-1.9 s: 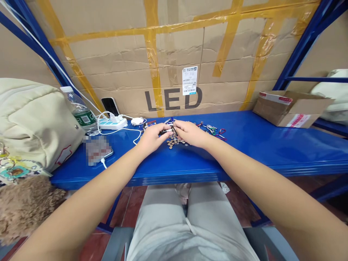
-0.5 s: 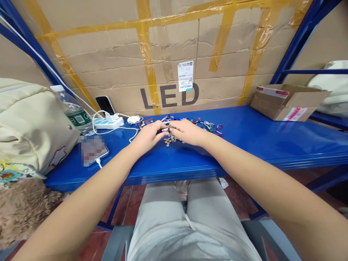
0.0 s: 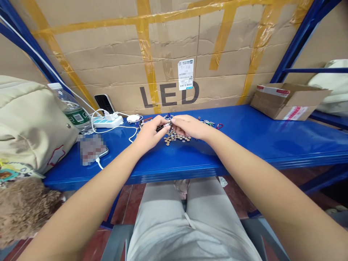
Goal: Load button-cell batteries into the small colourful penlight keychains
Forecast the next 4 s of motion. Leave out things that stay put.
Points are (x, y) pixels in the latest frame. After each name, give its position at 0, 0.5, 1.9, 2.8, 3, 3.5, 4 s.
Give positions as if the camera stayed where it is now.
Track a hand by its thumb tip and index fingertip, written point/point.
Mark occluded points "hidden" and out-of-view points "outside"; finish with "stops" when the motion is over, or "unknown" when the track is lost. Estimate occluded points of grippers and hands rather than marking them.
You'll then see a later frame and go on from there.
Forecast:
left hand: (168, 127)/(168, 126) (167, 125)/(165, 125) (169, 133)/(166, 136) (170, 128)/(165, 124) (170, 131)/(167, 126) (171, 131)/(169, 128) (170, 131)/(171, 130)
right hand: (172, 120)/(176, 128) (171, 123)/(172, 126) (174, 125)/(174, 127) (175, 118)/(178, 122) (174, 120)/(176, 123) (175, 124)/(176, 126) (175, 127)/(178, 129)

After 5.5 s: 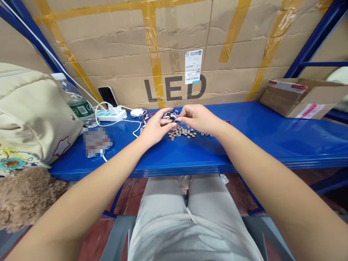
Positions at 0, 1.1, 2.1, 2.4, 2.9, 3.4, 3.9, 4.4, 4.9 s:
left hand: (176, 124)/(174, 111) (175, 121)/(179, 115) (173, 123)/(177, 119) (174, 124)/(174, 118) (175, 123)/(177, 120) (177, 122)/(176, 119) (175, 123)/(176, 121) (174, 122)/(173, 120) (175, 123)/(171, 115)
right hand: (179, 119)/(182, 120) (175, 111)/(182, 119) (177, 120)/(183, 122) (178, 120)/(183, 121) (180, 121)/(184, 121) (177, 116)/(180, 119) (176, 119)/(181, 122) (176, 118)/(177, 117) (177, 120)/(176, 120)

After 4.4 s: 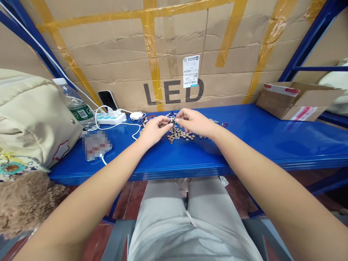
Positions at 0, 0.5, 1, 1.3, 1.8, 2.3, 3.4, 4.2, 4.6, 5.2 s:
black penlight keychain: (167, 122) (170, 120) (177, 117) (180, 120) hidden hidden hidden hidden hidden hidden
green penlight body: hidden hidden hidden hidden hidden (152, 112) (166, 125) stops
left hand: (173, 125)/(173, 123) (174, 126)/(170, 118) (164, 120)/(162, 117) (153, 124)/(152, 126) (156, 126)/(152, 128) (153, 116)/(152, 113) (169, 129)/(168, 128) (170, 129)/(170, 128) (167, 130)/(168, 129) (167, 129)/(167, 129)
right hand: (175, 121)/(176, 120) (176, 123)/(175, 123) (181, 115)/(182, 113) (187, 118)/(186, 116) (187, 118)/(186, 119) (185, 121)/(186, 122) (180, 123)/(179, 123) (176, 122)/(173, 120) (176, 126)/(171, 123) (179, 124)/(172, 121)

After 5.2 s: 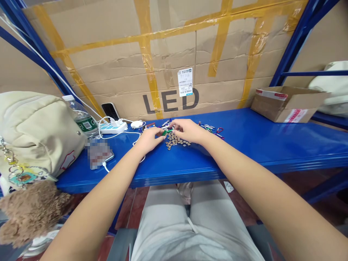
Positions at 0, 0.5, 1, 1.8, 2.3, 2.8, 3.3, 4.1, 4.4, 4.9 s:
green penlight body: (164, 133) (164, 134) (164, 134) (164, 133) (163, 132) (164, 133) (165, 132) (167, 119) (169, 121) (172, 124)
left hand: (165, 137)/(165, 136) (165, 138)/(165, 136) (166, 139)/(166, 136) (166, 136)/(164, 137) (166, 135)/(163, 138) (166, 136)/(166, 136) (167, 135)/(169, 133) (169, 122)/(169, 121) (171, 123)/(172, 120) (174, 125)/(176, 122)
right hand: (175, 131)/(169, 128) (181, 139)/(177, 139) (180, 138)/(179, 139) (178, 126)/(175, 125) (179, 137)/(176, 135) (179, 135)/(180, 135) (168, 130)/(167, 129) (193, 127)/(193, 128) (190, 127)/(186, 129) (194, 136)/(192, 136)

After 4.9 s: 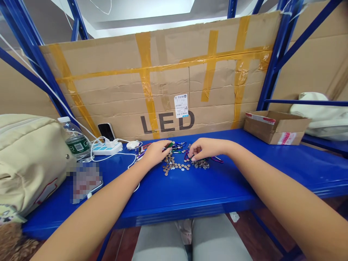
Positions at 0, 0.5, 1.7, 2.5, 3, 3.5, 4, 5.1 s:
green penlight body: (169, 146) (172, 148) (177, 146) (168, 141) (172, 147) (172, 146) (174, 150) (172, 161)
silver penlight end cap: hidden (183, 143) (183, 144) hidden hidden hidden hidden (178, 161)
left hand: (171, 148)/(173, 144) (173, 151)/(175, 149) (177, 148)/(176, 146) (167, 144)/(169, 140) (171, 149)/(173, 145) (172, 148)/(172, 144) (179, 152)/(180, 150) (175, 161)/(176, 162)
right hand: (192, 160)/(190, 160) (184, 144)/(183, 145) (182, 144)/(186, 148) (178, 152)/(177, 151) (197, 156)/(194, 156) (197, 156)/(196, 158) (185, 154)/(186, 154) (181, 162)/(180, 163)

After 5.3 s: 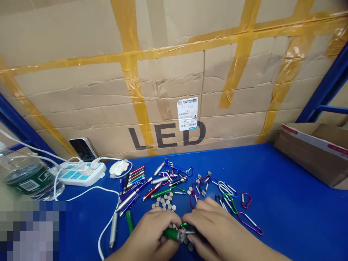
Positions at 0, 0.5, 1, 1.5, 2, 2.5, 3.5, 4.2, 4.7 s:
green penlight body: (171, 233) (173, 238) (171, 222) (179, 229) (182, 229) (183, 226) (175, 218) (174, 219) (176, 223)
green carabiner clip: (188, 228) (186, 230) (198, 210) (193, 221) (193, 217) (191, 216) (199, 204) (195, 212) (195, 212)
silver penlight end cap: (182, 235) (183, 241) (179, 222) (187, 227) (192, 227) (191, 224) outside outside outside
left hand: (175, 231)/(178, 236) (176, 234)/(177, 239) (177, 224)/(179, 230) (179, 230)/(177, 232) (178, 228)/(174, 241) (180, 230)/(176, 241) (179, 222)/(180, 227) (181, 224)/(184, 220) (181, 228)/(187, 226)
right hand: (188, 236)/(188, 238) (184, 237)/(194, 241) (202, 217)/(207, 233) (198, 226)/(203, 243) (198, 229)/(202, 240) (194, 223)/(201, 243) (201, 212)/(212, 227) (200, 245)/(203, 241) outside

